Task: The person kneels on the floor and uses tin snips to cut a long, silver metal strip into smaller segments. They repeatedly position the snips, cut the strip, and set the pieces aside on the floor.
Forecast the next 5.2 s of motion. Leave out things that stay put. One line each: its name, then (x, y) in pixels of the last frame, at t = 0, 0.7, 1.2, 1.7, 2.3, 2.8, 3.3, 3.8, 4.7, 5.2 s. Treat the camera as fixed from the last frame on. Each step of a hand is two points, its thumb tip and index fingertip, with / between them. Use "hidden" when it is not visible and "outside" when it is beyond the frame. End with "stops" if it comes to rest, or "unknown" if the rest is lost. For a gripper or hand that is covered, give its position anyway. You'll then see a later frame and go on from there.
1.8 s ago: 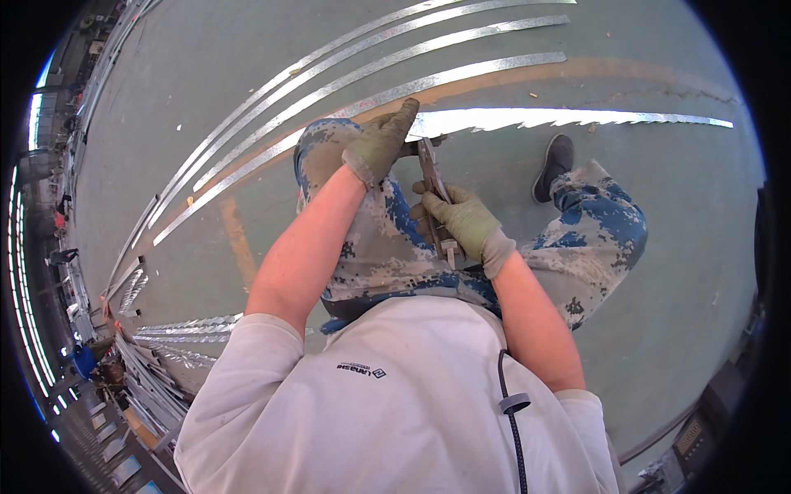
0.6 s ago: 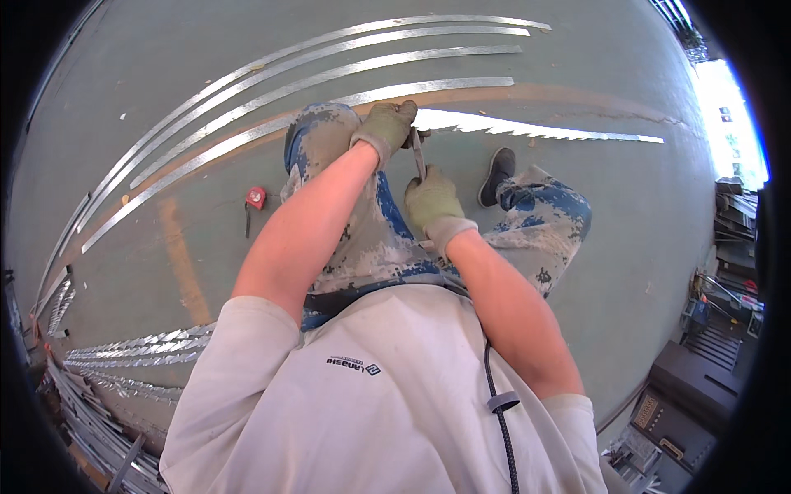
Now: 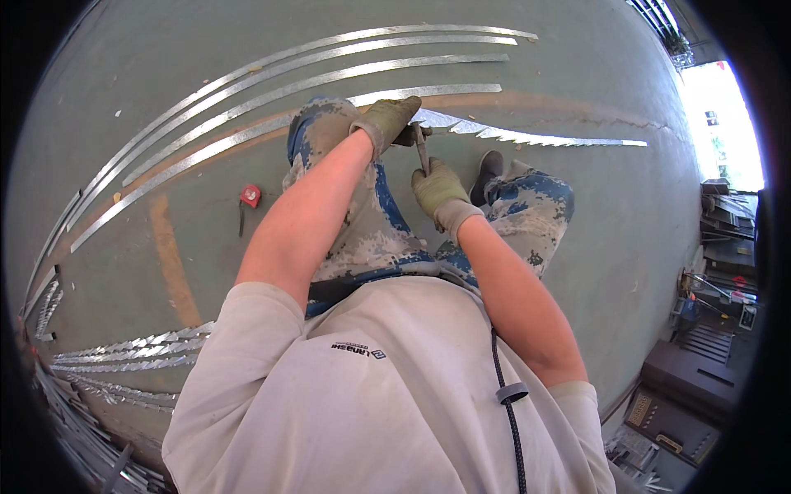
long notched silver metal strip: (519, 137) (533, 139) (542, 146) (563, 144) (575, 163) (609, 166) (611, 170) (593, 155) (611, 180) (615, 259)
metal plier-like snips: (424, 154) (452, 184) (459, 186) (466, 180) (514, 155) (560, 169) (581, 186) hidden hidden hidden
small metal frame stool: hidden (434, 241) (434, 241) hidden hidden hidden hidden (378, 264) hidden hidden
left hand: (415, 104)/(415, 115) (418, 109)/(417, 122) (411, 119)/(407, 134) (446, 123)/(443, 137) (494, 148)/(491, 143) (510, 137)/(503, 142) (333, 228)/(327, 236) (333, 206)/(325, 211) (363, 170)/(357, 175) (535, 129)/(535, 124)
right hand: (418, 170)/(425, 168) (437, 186)/(433, 190) (449, 176)/(442, 179) (477, 162)/(451, 165) (513, 142)/(495, 139) (562, 167)/(556, 156) (580, 179)/(569, 165) (547, 171)/(537, 160) (569, 222)/(559, 209) (579, 256)/(570, 246)

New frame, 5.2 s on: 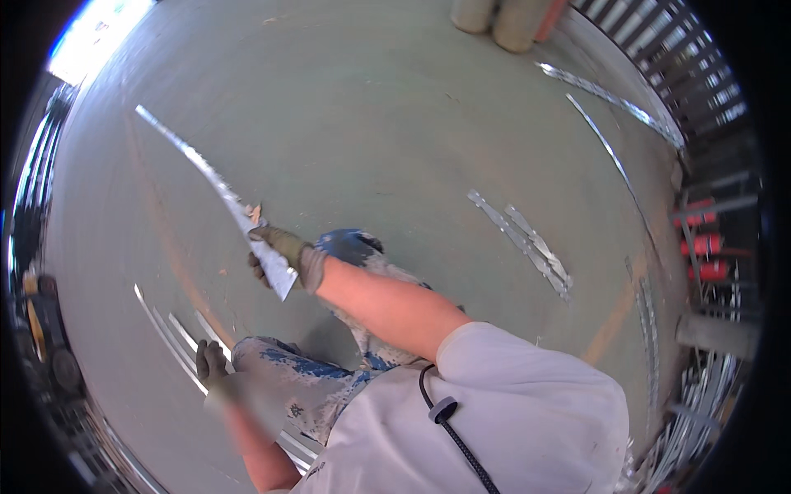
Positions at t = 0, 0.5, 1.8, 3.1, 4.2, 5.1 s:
long notched silver metal strip: (216, 183) (216, 195) (391, 158) (435, 196) (484, 280) (491, 290)
metal plier-like snips: hidden hidden (540, 241) (620, 352) (680, 351) (587, 418)
left hand: (208, 351)/(203, 344) (224, 219)/(253, 218) (388, 141)/(405, 141) (490, 188)/(501, 177) (476, 245)/(491, 234) (556, 275)/(582, 279)
right hand: (249, 232)/(249, 250) (254, 226)/(249, 248) (532, 242)/(523, 214) (627, 345)/(619, 317) (672, 355)/(667, 329) (580, 420)/(567, 404)

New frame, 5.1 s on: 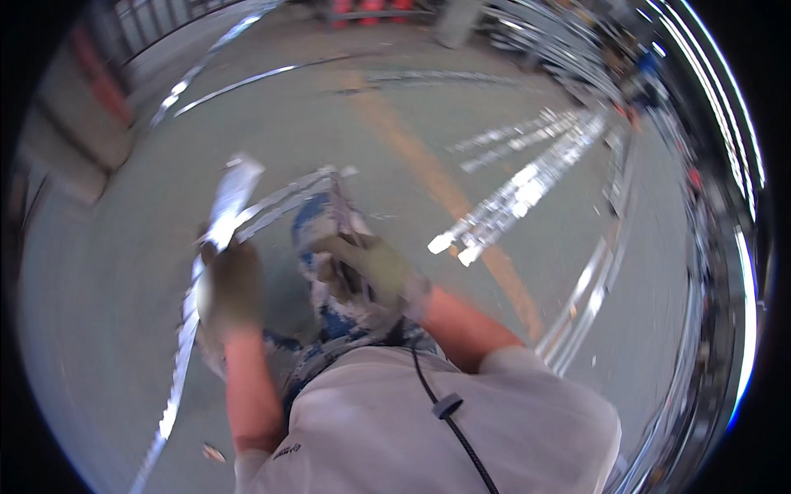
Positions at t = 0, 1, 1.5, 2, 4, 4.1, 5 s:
metal plier-like snips: (345, 228) (344, 217) (346, 211) (335, 221) (326, 204) stops
left hand: (207, 250)/(214, 229) (245, 234)/(249, 215) (247, 233)/(252, 214) (247, 231)/(253, 213) (216, 247)/(228, 229) (214, 248)/(226, 230) (211, 259)/(223, 241)
right hand: (330, 241)/(321, 249) (336, 237)/(343, 237) (339, 229)/(348, 227) (323, 248)/(328, 238) (340, 231)/(349, 196) (339, 231)/(347, 194) (347, 222)/(343, 183)

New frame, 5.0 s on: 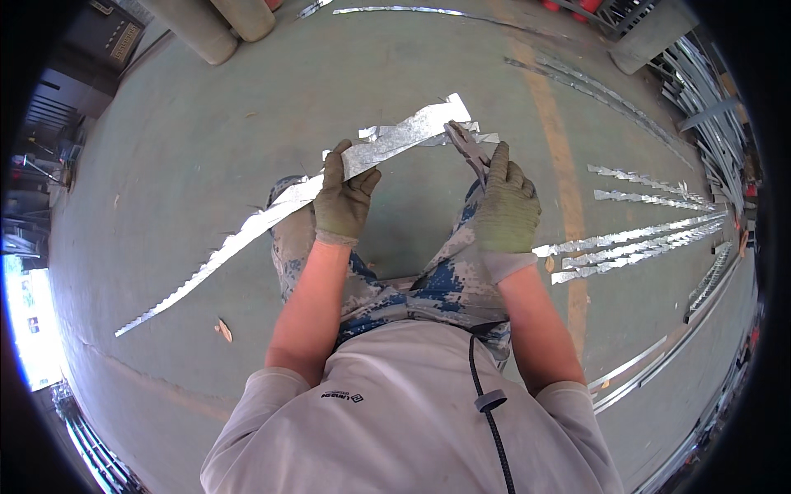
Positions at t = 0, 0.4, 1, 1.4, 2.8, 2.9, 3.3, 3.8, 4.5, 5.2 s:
metal plier-like snips: (475, 156) (482, 152) (483, 159) (480, 173) (460, 170) (459, 170) (465, 169) (469, 174) (429, 201) (438, 191)
left hand: (327, 157)/(347, 144) (328, 157)/(349, 144) (336, 157)/(356, 146) (332, 157)/(354, 143) (327, 158)/(346, 144) (327, 159)/(346, 145) (332, 157)/(352, 146) (340, 155)/(360, 144) (342, 154)/(363, 141) (343, 152)/(365, 138)
right hand: (492, 186)/(507, 146) (507, 184)/(513, 139) (498, 194)/(505, 149) (494, 204)/(502, 164) (479, 183)/(438, 190) (474, 185)/(440, 195) (455, 192)/(443, 209) (446, 192)/(441, 204) (418, 217)/(416, 213) (423, 209)/(431, 199)

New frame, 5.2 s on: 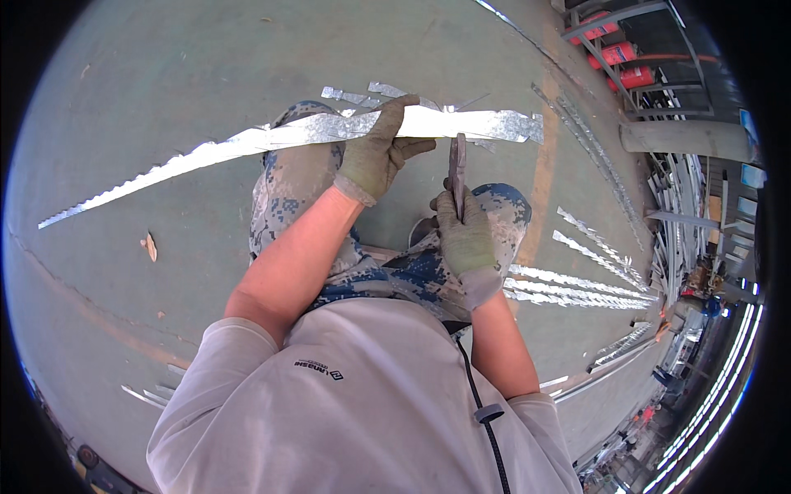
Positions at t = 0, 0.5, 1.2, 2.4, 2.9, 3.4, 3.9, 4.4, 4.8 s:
long notched silver metal strip: (290, 133) (288, 134) (291, 134) (287, 135) (280, 136) (277, 136) (338, 124) (349, 122) (344, 124)
metal plier-like snips: (459, 183) (459, 180) (454, 196) (460, 182) (455, 179) (447, 174) (536, 186) (508, 198) (509, 189)
left hand: (392, 103)/(415, 100) (393, 104)/(418, 100) (466, 138)/(478, 140) (418, 106)/(438, 98) (420, 107)/(438, 103) (351, 104)/(358, 86) (438, 96)/(453, 83) (444, 102)/(459, 93) (448, 106)/(460, 97)
right hand: (441, 195)/(444, 186) (440, 195)/(451, 187) (464, 210)/(438, 208) (430, 216)/(431, 222) (427, 203)/(430, 217) (420, 205)/(421, 216) (520, 209)/(500, 206) (501, 211)/(484, 203) (498, 203)/(489, 193)

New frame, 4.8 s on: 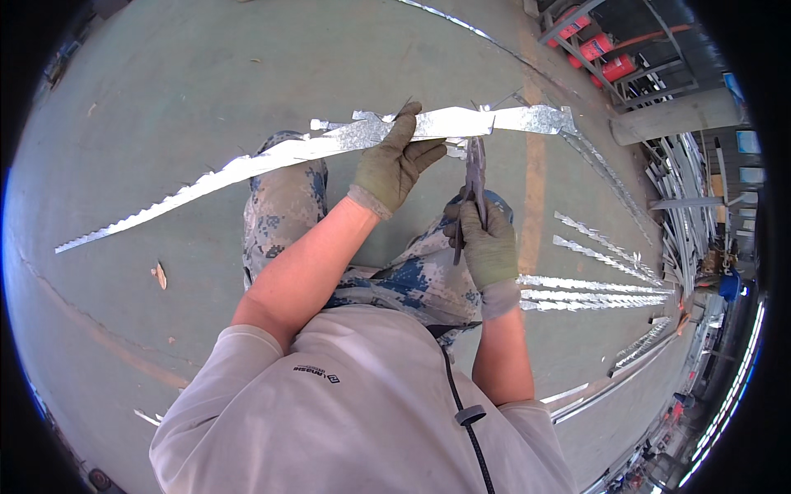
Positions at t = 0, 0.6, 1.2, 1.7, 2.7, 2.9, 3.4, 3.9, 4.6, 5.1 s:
long notched silver metal strip: (315, 147) (316, 147) (314, 148) (300, 151) (324, 145) (325, 148) (313, 152) (303, 152) (295, 152) (303, 150)
metal plier-like snips: (476, 188) (479, 185) (471, 183) (466, 196) (471, 179) (470, 184) (472, 188) (466, 184) (407, 205) (403, 202)
left hand: (404, 118)/(417, 108) (405, 118)/(420, 108) (414, 124)/(431, 123) (469, 141)/(474, 143) (432, 120)/(450, 121) (435, 126)/(449, 125) (439, 130)/(454, 132) (353, 125)/(377, 121) stops
right hand: (464, 201)/(458, 195) (472, 203)/(481, 185) (447, 198)/(455, 199) (452, 210)/(444, 206) (470, 215)/(444, 211) (461, 220)/(442, 217) (449, 218)/(458, 227) (452, 206)/(438, 210) (420, 215)/(382, 221) (412, 212)/(374, 218)

